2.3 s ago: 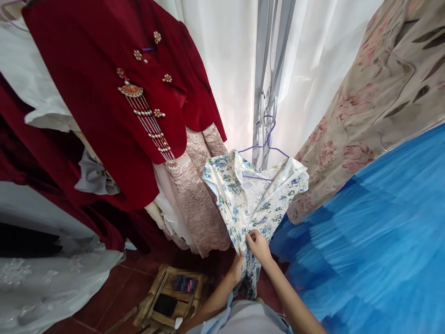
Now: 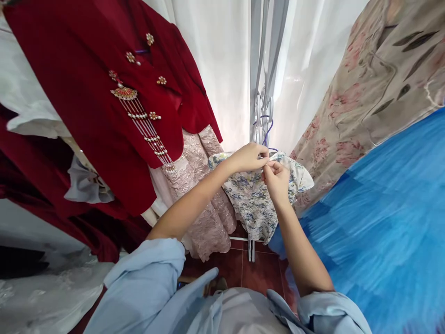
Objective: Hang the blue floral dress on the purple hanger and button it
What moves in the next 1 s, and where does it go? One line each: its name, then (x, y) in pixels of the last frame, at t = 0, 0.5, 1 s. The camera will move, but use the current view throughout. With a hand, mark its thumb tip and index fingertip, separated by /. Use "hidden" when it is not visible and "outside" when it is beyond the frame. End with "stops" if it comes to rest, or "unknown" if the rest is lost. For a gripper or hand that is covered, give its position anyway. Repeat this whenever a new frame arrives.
blue floral dress: (259, 199) (260, 197) (242, 211)
left hand: (268, 161)/(267, 167) (265, 140)/(259, 147) (215, 159)/(216, 171)
right hand: (263, 163)/(264, 171) (251, 220)/(256, 227) (230, 215)/(236, 201)

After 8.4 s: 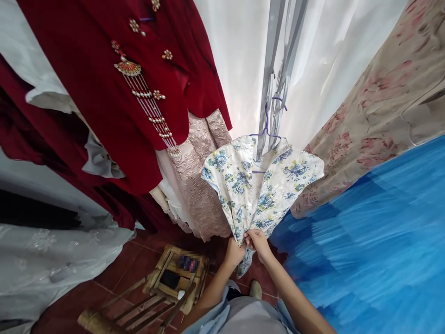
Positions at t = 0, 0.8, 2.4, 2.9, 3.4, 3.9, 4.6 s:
blue floral dress: (259, 193) (248, 193) (255, 179) (254, 211) (266, 234) (241, 197) (251, 186)
right hand: (246, 228)/(244, 239) (246, 197)/(247, 206) (248, 217)/(251, 226) (226, 214)/(228, 205) (304, 199)/(307, 204) (274, 152)/(273, 156) (287, 155)/(286, 159)

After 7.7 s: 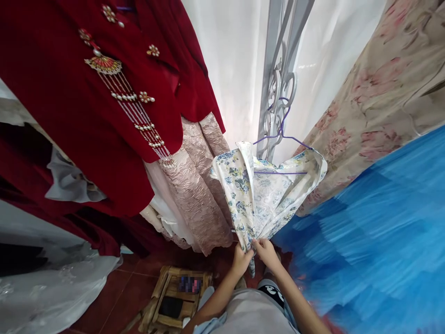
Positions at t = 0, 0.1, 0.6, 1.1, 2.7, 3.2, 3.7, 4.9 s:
blue floral dress: (263, 197) (263, 198) (260, 199) (264, 193) (273, 186) (255, 192) (248, 248) (285, 218)
left hand: (255, 247)/(252, 238) (256, 247)/(254, 241) (256, 239)/(252, 233) (258, 244)/(255, 237) (307, 136)/(303, 142) (203, 119)/(205, 128) (276, 205)/(275, 208) (234, 152)/(238, 152)
right hand: (251, 238)/(257, 249) (253, 239)/(258, 251) (266, 176)/(266, 188) (270, 133)/(269, 145) (271, 175)/(272, 185) (252, 224)/(254, 230) unknown

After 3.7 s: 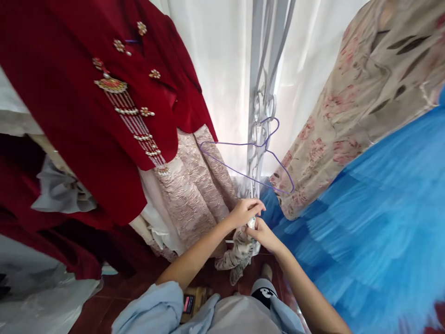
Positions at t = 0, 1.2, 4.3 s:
blue floral dress: (241, 249) (273, 217) (272, 201)
left hand: (265, 206)/(265, 210) (227, 159)/(230, 160) unknown

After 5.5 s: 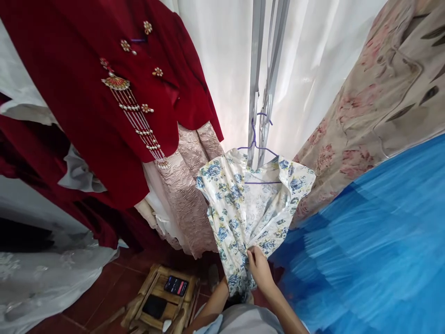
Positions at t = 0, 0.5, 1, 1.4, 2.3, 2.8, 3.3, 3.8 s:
blue floral dress: (249, 213) (246, 210) (245, 204) (253, 201) (243, 191) (259, 244) (282, 250) (258, 216)
right hand: (248, 251)/(249, 259) (254, 188)/(255, 199) (252, 154)/(253, 163) (254, 164)/(255, 170) (242, 215)/(241, 212) (257, 242)/(259, 246) (320, 206)/(317, 204) (284, 160)/(286, 159)

